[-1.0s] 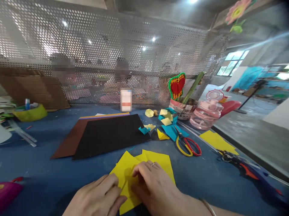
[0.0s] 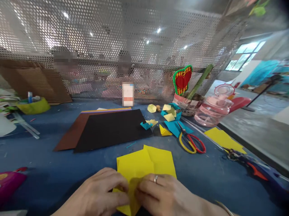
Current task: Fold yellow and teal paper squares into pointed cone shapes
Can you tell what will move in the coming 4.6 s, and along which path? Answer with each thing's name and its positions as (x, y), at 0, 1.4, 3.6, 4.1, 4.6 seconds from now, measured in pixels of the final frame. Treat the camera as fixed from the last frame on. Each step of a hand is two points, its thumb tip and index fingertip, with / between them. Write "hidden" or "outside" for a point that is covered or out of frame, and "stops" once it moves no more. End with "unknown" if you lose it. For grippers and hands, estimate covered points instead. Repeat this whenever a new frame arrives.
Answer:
yellow paper being folded: (133, 183) (132, 178) stops
left hand: (118, 193)/(128, 208) (124, 176)/(123, 188) unknown
right hand: (140, 197)/(139, 200) (143, 206)/(129, 202) (152, 177)/(143, 174) (144, 158)/(136, 146) (146, 157)/(137, 146)

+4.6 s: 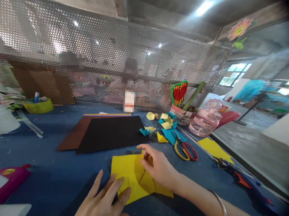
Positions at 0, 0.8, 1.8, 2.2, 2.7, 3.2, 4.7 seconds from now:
yellow paper being folded: (132, 179) (136, 180) (136, 188) (135, 188) (134, 185) (132, 184) (129, 182)
left hand: (126, 210)/(128, 191) (126, 207)/(126, 182) (124, 212)/(130, 188) (126, 213)/(130, 190) unknown
right hand: (144, 160)/(137, 149) (151, 188)/(138, 177) (144, 202)/(140, 199) (142, 201)/(140, 197) (136, 193)/(142, 193) (136, 187)/(145, 187) (135, 183)/(141, 183)

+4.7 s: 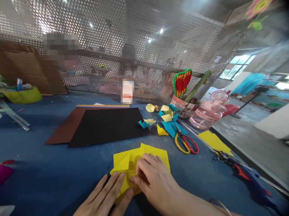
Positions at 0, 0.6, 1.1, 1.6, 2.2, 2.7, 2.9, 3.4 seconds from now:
right hand: (133, 177)/(140, 178) (137, 173)/(142, 169) (142, 155)/(138, 148) (144, 156)/(139, 152) (163, 183)/(141, 178) (146, 182)/(134, 187) (142, 197)/(137, 195) (136, 184)/(136, 187)

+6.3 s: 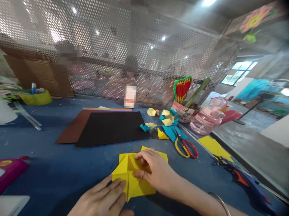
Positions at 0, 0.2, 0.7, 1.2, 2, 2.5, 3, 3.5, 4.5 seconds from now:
yellow paper being folded: (129, 176) (129, 176) (129, 181) (136, 169) (135, 179) (135, 182) (133, 187) (133, 173) (131, 173)
left hand: (128, 207)/(128, 196) (124, 183)/(125, 171) (113, 169)/(124, 152) (123, 162)/(132, 166) (120, 183)/(132, 184) (114, 186)/(138, 167) (122, 192)/(140, 173) (115, 190)/(130, 185) unknown
right hand: (135, 175)/(137, 162) (137, 164)/(136, 166) (139, 165)/(136, 165) (143, 170)/(132, 165) (147, 172)/(138, 170) (145, 178)/(139, 177) (146, 192)/(136, 190) (146, 178)/(138, 177) (142, 185)/(143, 189)

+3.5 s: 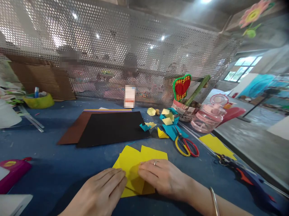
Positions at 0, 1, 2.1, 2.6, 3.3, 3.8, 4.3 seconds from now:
right hand: (145, 177)/(137, 176) (141, 183)/(142, 187) (133, 174)/(142, 172) (134, 171)/(143, 167) (144, 170)/(142, 173) (134, 186)/(133, 181) (133, 192)/(134, 181)

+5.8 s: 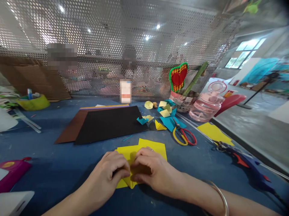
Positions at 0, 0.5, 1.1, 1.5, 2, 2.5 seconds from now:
left hand: (127, 169)/(127, 177) (127, 168)/(128, 175) (127, 166)/(127, 162) (130, 197)/(135, 179) (132, 197)/(135, 181) (131, 193)/(137, 182)
right hand: (133, 180)/(134, 171) (133, 180)/(134, 169) (134, 179)/(136, 166) (136, 173)/(136, 165) (133, 154)/(135, 146) (135, 151)/(133, 148)

